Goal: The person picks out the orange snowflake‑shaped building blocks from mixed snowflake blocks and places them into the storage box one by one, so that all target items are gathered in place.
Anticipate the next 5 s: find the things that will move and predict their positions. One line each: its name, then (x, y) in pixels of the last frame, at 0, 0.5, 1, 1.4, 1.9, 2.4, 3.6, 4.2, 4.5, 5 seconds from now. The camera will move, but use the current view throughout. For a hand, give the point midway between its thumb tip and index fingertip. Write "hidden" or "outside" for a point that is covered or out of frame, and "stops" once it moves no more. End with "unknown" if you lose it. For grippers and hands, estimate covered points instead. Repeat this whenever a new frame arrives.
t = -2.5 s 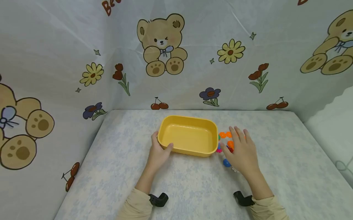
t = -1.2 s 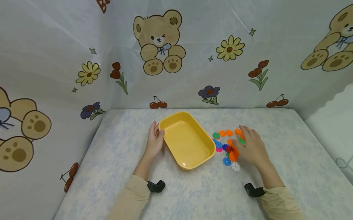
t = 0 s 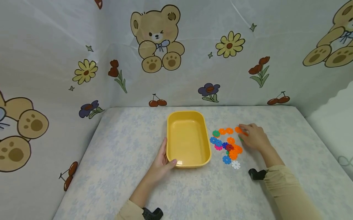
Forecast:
orange snowflake block: (239, 130) (239, 131) (229, 122) (197, 113) (177, 120) (175, 124) (174, 127) stops
right hand: (242, 130) (241, 132) (231, 121) (199, 111) (177, 119) (176, 124) (180, 116) (224, 120) (231, 129) (232, 130)

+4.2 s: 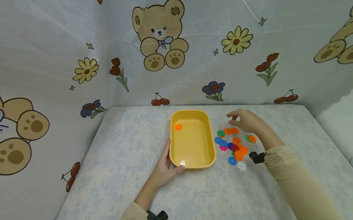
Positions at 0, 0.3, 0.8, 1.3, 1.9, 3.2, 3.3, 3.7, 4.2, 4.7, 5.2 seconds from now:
orange snowflake block: (234, 131) (234, 131) (235, 130) (233, 127) (198, 118) (177, 137) stops
right hand: (230, 120) (236, 129) (237, 130) (235, 126) (201, 118) (181, 138) (181, 139) (181, 131) (213, 115) (228, 130) (230, 132)

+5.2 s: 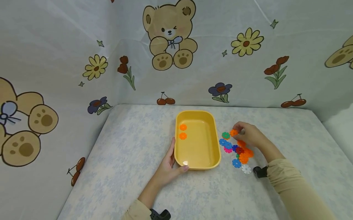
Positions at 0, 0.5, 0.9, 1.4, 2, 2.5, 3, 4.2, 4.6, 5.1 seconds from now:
orange snowflake block: (234, 133) (234, 127) (209, 123) (186, 139) (182, 144) stops
right hand: (236, 134) (237, 128) (212, 124) (188, 140) (184, 144) (184, 145) (187, 140) (257, 140) (261, 144) (260, 140)

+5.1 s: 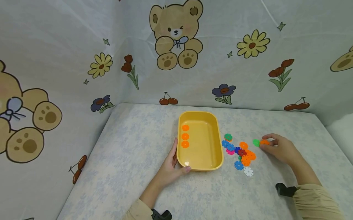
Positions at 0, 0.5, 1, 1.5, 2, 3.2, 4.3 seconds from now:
orange snowflake block: (265, 143) (231, 131) (190, 145) (185, 151) stops
right hand: (263, 143) (232, 133) (193, 148) (186, 152) (187, 153) (231, 131) (248, 144)

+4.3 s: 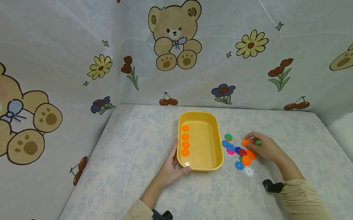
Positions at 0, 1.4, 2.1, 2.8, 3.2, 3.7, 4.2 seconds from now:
orange snowflake block: (247, 143) (186, 161) stops
right hand: (248, 143) (189, 162) (191, 157) (249, 149) (252, 155) (254, 155) (255, 154)

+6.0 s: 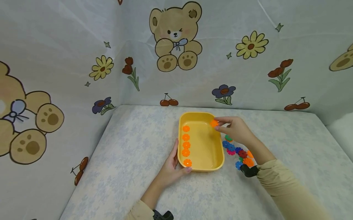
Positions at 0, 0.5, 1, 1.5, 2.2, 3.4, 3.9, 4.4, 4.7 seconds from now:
orange snowflake block: (215, 123) (199, 125) (198, 127) (199, 127) (199, 127) (199, 127) (199, 127) (199, 127) hidden
orange snowflake block: (250, 155) (250, 155) (250, 155) (250, 155) (250, 155) (258, 155) (252, 142) (214, 127) (198, 131)
right hand: (217, 125) (201, 126) (202, 131) (202, 122) (245, 146) (258, 156) (251, 142) (215, 127) (200, 133)

